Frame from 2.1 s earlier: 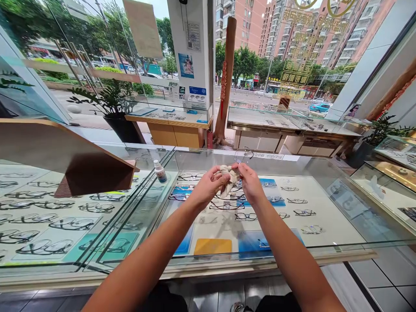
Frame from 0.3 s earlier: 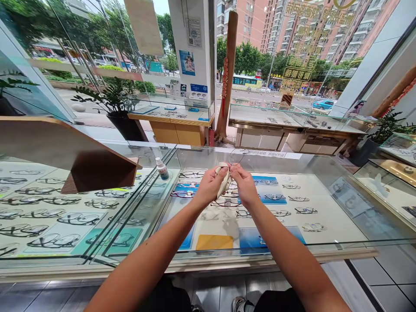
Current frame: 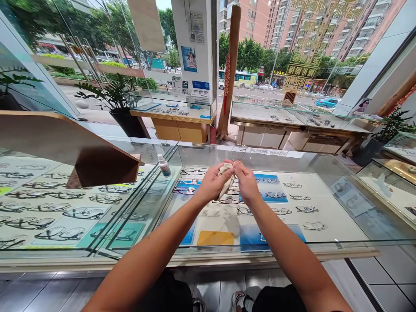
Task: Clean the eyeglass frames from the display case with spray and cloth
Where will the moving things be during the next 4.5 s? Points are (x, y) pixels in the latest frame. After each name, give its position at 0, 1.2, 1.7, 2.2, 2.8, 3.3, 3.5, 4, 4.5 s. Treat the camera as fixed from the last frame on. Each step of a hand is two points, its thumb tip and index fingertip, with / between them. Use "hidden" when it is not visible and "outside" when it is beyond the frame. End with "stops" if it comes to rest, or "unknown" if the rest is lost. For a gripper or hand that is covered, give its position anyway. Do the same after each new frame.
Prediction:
beige cleaning cloth: (225, 179) (207, 170) (119, 198) (125, 204) stops
thin metal eyeglasses with red temples: (233, 161) (234, 161) (240, 166) (229, 164) (228, 166) (231, 167) (227, 166) (222, 160) (224, 157)
left hand: (235, 168)/(237, 168) (205, 159)/(209, 167) (135, 197)/(126, 192) (219, 174)/(213, 152) (230, 175)/(223, 156) (229, 175)/(223, 159) (227, 173)/(219, 157) (216, 160)/(203, 150) (220, 161)/(203, 153)
right hand: (234, 164)/(226, 167) (252, 158)/(244, 161) (255, 157)/(246, 167) (254, 157)/(243, 174) (246, 163)/(235, 183) (246, 162)/(233, 184) (255, 158)/(232, 173) (235, 168)/(240, 159) (240, 164)/(244, 153)

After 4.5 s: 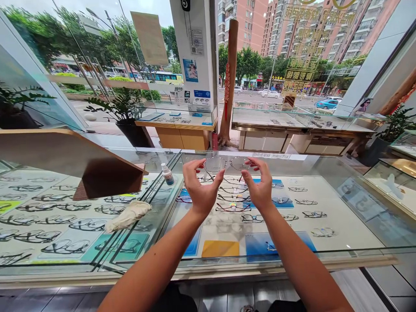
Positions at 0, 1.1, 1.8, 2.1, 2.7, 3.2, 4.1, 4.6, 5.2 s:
left hand: (223, 169)/(206, 161) (224, 168)/(211, 158) (224, 167)/(209, 159) (226, 167)/(213, 159) (226, 163)/(210, 154) (226, 163)/(209, 153) (224, 168)/(210, 156) (229, 175)/(224, 162) (227, 173)/(219, 160)
right hand: (243, 171)/(247, 159) (243, 170)/(248, 159) (243, 170)/(247, 158) (244, 169)/(248, 156) (244, 165)/(247, 151) (244, 164)/(245, 151) (251, 164)/(243, 161) (240, 172)/(238, 173) (240, 170)/(238, 171)

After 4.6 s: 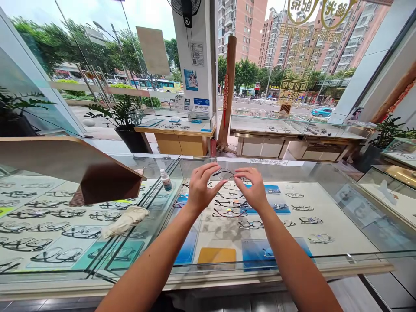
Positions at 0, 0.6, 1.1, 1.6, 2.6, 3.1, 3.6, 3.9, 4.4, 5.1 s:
thin metal eyeglasses with red temples: (225, 173) (224, 171) (225, 174) (212, 179) (198, 208) (196, 198) (196, 198) (196, 198) hidden hidden
thin dark red eyeglasses: (183, 195) (183, 195) (183, 195) (183, 195) (183, 195) (183, 195) (194, 195) (206, 147) (233, 123) (235, 116)
left hand: (226, 181)/(221, 168) (224, 178)/(216, 167) (231, 181)/(231, 181) (212, 181)/(208, 184) (184, 214)/(189, 216) (190, 205)/(192, 202) (191, 196)/(191, 198) (209, 151)/(207, 155) (231, 137)/(228, 142) (231, 143)/(231, 149)
right hand: (236, 178)/(234, 179) (236, 176)/(235, 177) (232, 183)/(228, 179) (248, 175)/(254, 186) (251, 181)/(255, 181) (248, 171)/(248, 184) (245, 171)/(250, 188) (245, 142)/(248, 163) (237, 143)/(235, 139) (237, 145)/(239, 148)

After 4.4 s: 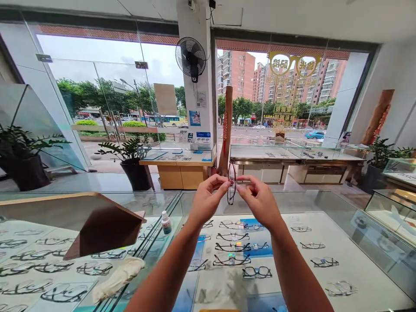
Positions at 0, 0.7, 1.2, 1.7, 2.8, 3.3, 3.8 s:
thin dark red eyeglasses: (232, 183) (233, 164) (233, 171) (228, 160) (225, 159) (223, 168) (234, 170)
left hand: (232, 183)/(229, 186) (232, 187)/(233, 191) (232, 189)/(232, 195) (228, 186)/(227, 192) (227, 185)/(227, 187) (214, 197)/(220, 195) (175, 225)/(168, 220)
right hand: (237, 188)/(235, 182) (237, 189)/(239, 190) (255, 179)/(254, 181) (240, 187)/(234, 184) (228, 194)/(225, 185) (227, 196)/(224, 196) (233, 194)/(231, 196)

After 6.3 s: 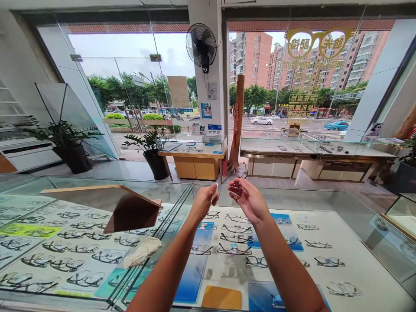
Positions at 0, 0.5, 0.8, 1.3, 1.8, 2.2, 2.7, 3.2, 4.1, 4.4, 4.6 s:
beige cleaning cloth: (143, 251) (143, 251) (143, 251) (143, 251) (143, 251) (152, 247) (144, 254) (186, 206) (215, 179) (216, 177) (221, 175)
small spray bottle: (214, 190) (214, 200) (213, 200) (183, 196) (182, 208) stops
thin dark red eyeglasses: (239, 180) (233, 188) (233, 189) (234, 186) (233, 188) (233, 189) (234, 189) (234, 187) (231, 184) stops
left hand: (219, 184)/(217, 204) (224, 192)/(214, 211) (222, 191)/(214, 211) (190, 201)/(187, 200) (187, 213)/(184, 208) (156, 246)/(158, 239) (153, 247)/(155, 244) (192, 196)/(191, 200) (218, 172)/(215, 172) (218, 174)/(221, 168) (219, 182)/(224, 167)
right hand: (239, 181)/(236, 183) (233, 186)/(230, 189) (233, 187)/(230, 189) (235, 185)/(232, 188) (235, 186)/(231, 188) (235, 186)/(232, 187) (236, 187)/(232, 188) (236, 187)/(232, 188) (231, 182)/(229, 187) stops

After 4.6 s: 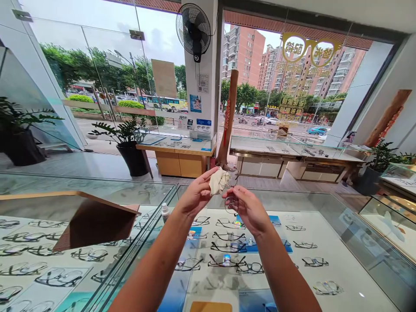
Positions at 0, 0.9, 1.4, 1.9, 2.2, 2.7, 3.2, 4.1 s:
beige cleaning cloth: (219, 180) (220, 181) (228, 183) (231, 182) (229, 185) (222, 191) (214, 197) (220, 192)
thin dark red eyeglasses: (231, 190) (227, 192) (228, 195) (229, 194) (227, 198) (227, 194) (224, 199) (228, 198)
left hand: (214, 186)/(220, 169) (220, 179)/(217, 178) (226, 179)/(223, 183) (226, 180)/(227, 188) (227, 183)/(227, 185) (225, 183)/(227, 186) (221, 184)/(222, 194) (229, 186)/(229, 183)
right hand: (233, 189)/(229, 194) (227, 192)/(223, 198) (227, 192)/(223, 198) (228, 192)/(223, 197) (224, 195)/(218, 200) (227, 193)/(222, 198) (223, 197)/(219, 205) (226, 196)/(223, 203)

